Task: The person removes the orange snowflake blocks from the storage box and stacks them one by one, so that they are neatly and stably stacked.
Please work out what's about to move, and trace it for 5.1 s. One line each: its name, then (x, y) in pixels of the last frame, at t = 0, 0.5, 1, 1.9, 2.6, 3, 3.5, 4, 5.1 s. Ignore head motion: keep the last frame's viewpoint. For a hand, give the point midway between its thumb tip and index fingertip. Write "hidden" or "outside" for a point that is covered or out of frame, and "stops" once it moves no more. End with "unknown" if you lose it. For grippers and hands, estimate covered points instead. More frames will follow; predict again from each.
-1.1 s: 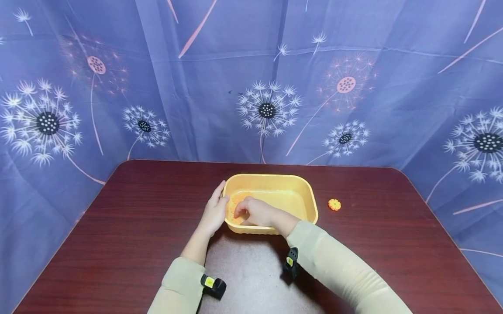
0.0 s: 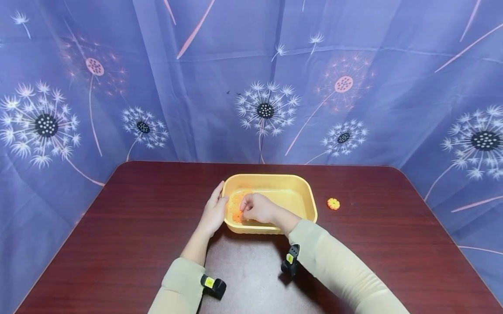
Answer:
orange snowflake block: (238, 216) (242, 210) (249, 203) (269, 195) (282, 188) (294, 184) (310, 185) (324, 187) (336, 198)
right hand: (244, 215) (246, 207) (253, 201) (271, 192) (285, 187) (295, 183) (311, 184) (326, 184) (341, 195)

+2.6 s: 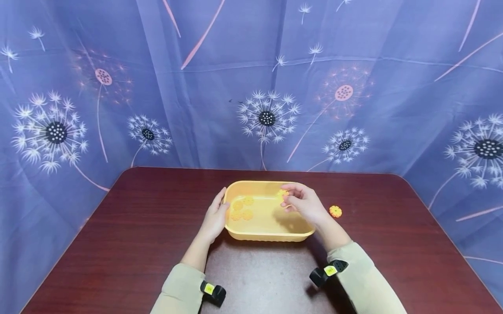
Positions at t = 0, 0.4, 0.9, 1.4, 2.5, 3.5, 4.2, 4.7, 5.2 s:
orange snowflake block: (283, 194) (295, 190) (311, 191) (325, 193) (337, 204) (337, 208) stops
right hand: (286, 193) (296, 190) (312, 190) (327, 191) (343, 201) (343, 205) (345, 204) (343, 199) (329, 195)

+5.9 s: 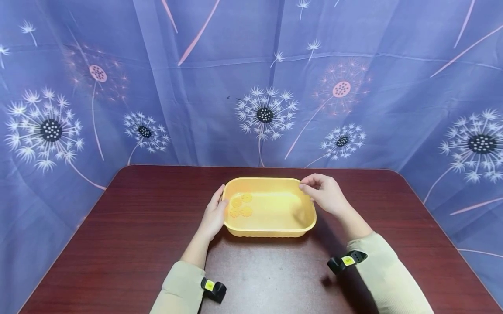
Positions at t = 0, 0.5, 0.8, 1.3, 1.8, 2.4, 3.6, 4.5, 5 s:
orange snowflake block: (247, 211) (247, 211) (247, 211) (247, 211) (247, 211) (246, 211) (249, 211) (252, 200) (260, 194)
right hand: (302, 185) (279, 192) (267, 197) (254, 205) (250, 210) (249, 212) (252, 212) (254, 202) (263, 194)

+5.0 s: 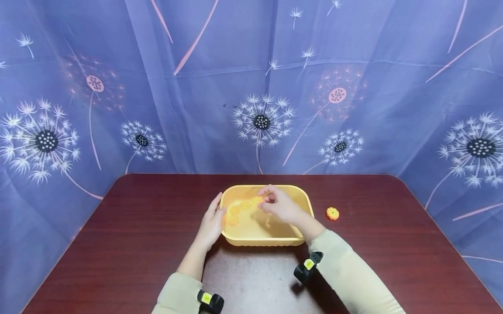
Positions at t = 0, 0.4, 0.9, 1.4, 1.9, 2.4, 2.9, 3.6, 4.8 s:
orange snowflake block: (258, 201) (270, 196) (281, 192) (296, 192) (309, 193) (319, 194) (326, 196) (333, 205) (332, 209)
right hand: (261, 201) (274, 196) (284, 192) (300, 191) (313, 192) (323, 193) (332, 197) (338, 201) (338, 206)

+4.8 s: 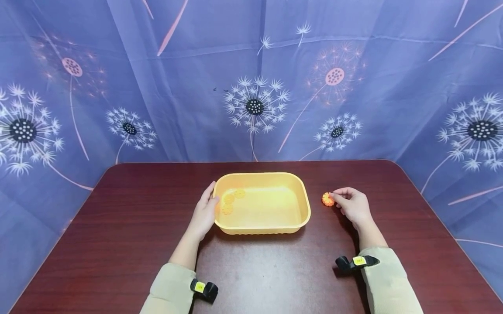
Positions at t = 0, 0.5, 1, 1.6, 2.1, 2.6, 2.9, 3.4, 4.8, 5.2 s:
right hand: (334, 195) (335, 195) (337, 191) (326, 179) (307, 177) (282, 178) (267, 181) (247, 184) (240, 194) (239, 197)

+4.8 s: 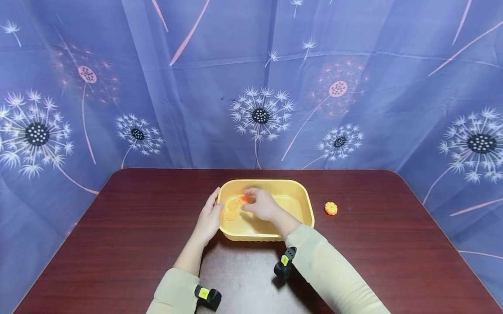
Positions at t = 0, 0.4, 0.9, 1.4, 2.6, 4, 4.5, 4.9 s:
orange snowflake block: (244, 199) (245, 201) (245, 209) (245, 209) (247, 202) (271, 192) (285, 189) (295, 187)
right hand: (244, 200) (243, 203) (246, 210) (247, 212) (248, 199) (276, 191) (289, 188) (300, 187)

